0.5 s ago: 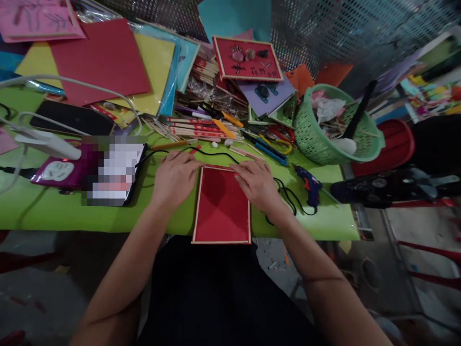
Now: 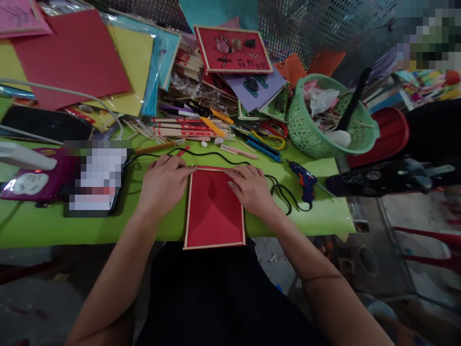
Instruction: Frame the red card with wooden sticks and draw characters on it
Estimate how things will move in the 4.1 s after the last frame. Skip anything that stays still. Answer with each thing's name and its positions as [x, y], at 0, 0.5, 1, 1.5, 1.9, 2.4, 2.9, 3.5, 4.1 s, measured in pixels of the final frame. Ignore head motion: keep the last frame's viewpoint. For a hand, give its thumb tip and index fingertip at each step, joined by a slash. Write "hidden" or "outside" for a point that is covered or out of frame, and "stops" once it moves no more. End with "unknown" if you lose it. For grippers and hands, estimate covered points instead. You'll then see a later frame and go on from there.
left hand: [183, 174]/[195, 171] [182, 173]/[195, 170] [182, 172]/[194, 170] [181, 174]/[193, 172] [176, 170]/[188, 166] [173, 169]/[185, 166] [172, 169]/[184, 166] [186, 174]/[196, 169] [186, 174]/[195, 170]
right hand: [229, 182]/[223, 172] [248, 179]/[239, 172] [244, 181]/[237, 173] [226, 184]/[220, 172] [215, 182]/[208, 169] [206, 183]/[202, 173] [204, 182]/[199, 174] [233, 179]/[228, 169] [239, 183]/[234, 171]

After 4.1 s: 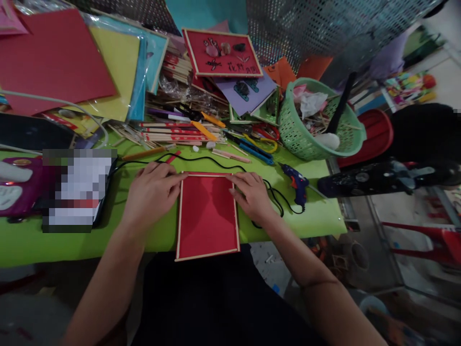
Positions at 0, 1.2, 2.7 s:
left hand: [177, 181]/[187, 175] [176, 177]/[182, 170] [180, 223]/[185, 204]
right hand: [232, 188]/[228, 175] [236, 184]/[231, 175] [250, 234]/[241, 226]

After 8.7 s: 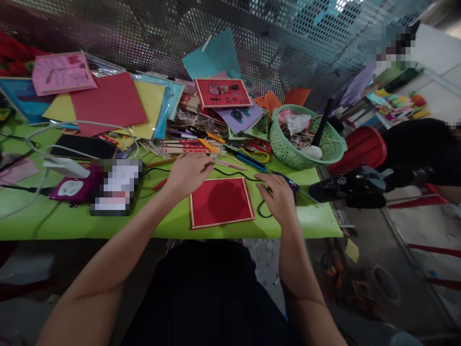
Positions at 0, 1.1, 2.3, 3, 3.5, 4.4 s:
pale pink pen: [230, 165] [230, 165] [255, 145] [254, 147] [253, 148] [249, 151]
left hand: [211, 166]/[212, 166] [208, 162]/[211, 158] [229, 153]/[230, 156] [232, 156]/[232, 160] [173, 208]/[168, 214] [200, 157]/[198, 157]
right hand: [258, 184]/[252, 178] [238, 167]/[237, 168] [260, 150]/[258, 149] [260, 151]/[257, 149] [259, 152]/[256, 150] [253, 155]/[252, 154]

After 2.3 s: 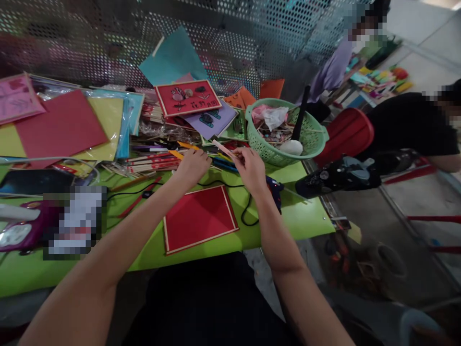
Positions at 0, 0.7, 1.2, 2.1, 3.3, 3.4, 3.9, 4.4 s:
pale pink pen: [227, 152] [227, 154] [225, 155] [222, 159] [260, 158] [252, 159] [231, 170] [225, 178]
left hand: [204, 163]/[206, 165] [208, 165]/[210, 169] [138, 240]/[134, 247] [171, 173]/[170, 173] [196, 175]/[191, 181] [194, 173]/[190, 180] [199, 180]/[199, 186] [201, 185]/[202, 189]
right hand: [234, 157]/[232, 155] [234, 157]/[231, 155] [233, 159]/[231, 157] [228, 162]/[227, 161] [254, 149]/[251, 159] [253, 149]/[250, 158] [225, 167]/[227, 169] [210, 178]/[214, 179]

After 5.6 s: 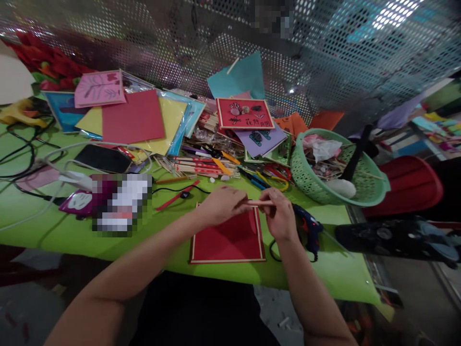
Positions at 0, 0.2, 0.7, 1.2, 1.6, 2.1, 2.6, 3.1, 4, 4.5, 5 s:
pale pink pen: [258, 203] [254, 192] [249, 194] stops
white marker: hidden hidden hidden hidden [195, 143] [273, 193] [278, 195] [306, 192] stops
small black marker cap: hidden hidden hidden hidden hidden [249, 198] [252, 198] [227, 179] [224, 185] stops
left hand: [247, 203]/[240, 201] [213, 166]/[212, 167] [201, 150]/[202, 147] [199, 154]/[198, 149] [185, 143]/[183, 144] [254, 198]/[249, 202] [257, 202]/[252, 202] [229, 185]/[226, 183] [201, 248]/[208, 237] [208, 251]/[216, 236] [223, 269]/[236, 253]
right hand: [269, 192]/[262, 200] [260, 192]/[260, 192] [263, 192]/[258, 188] [265, 192]/[261, 190] [264, 193]/[260, 190] [276, 191]/[265, 191] [282, 187]/[272, 193] [315, 183]/[305, 189] [310, 184]/[301, 190] [307, 188]/[304, 193] [307, 190]/[300, 189]

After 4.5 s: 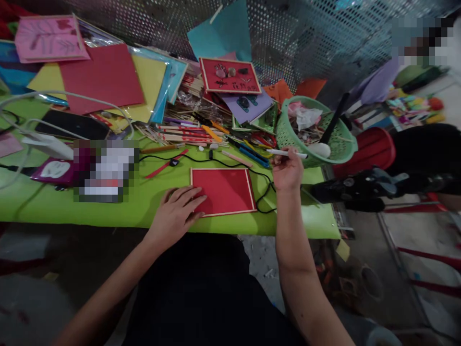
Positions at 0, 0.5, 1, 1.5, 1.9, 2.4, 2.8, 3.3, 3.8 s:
white marker: [287, 154] [287, 153] [282, 170] [279, 166] [285, 168] [287, 168] [287, 168] [287, 169] [284, 168]
left hand: [201, 211]/[208, 198] [216, 224]/[226, 210] [230, 243]/[249, 234] [238, 217]/[239, 210] [199, 181]/[201, 176] [192, 181]/[189, 175] [194, 179]/[191, 174] stops
right hand: [289, 147]/[286, 153] [289, 148]/[283, 149] [285, 166]/[279, 166] [281, 161]/[275, 162] [288, 162]/[279, 164] [291, 160]/[284, 164] [292, 160]/[283, 164] [294, 162]/[283, 164] [291, 161]/[278, 162]

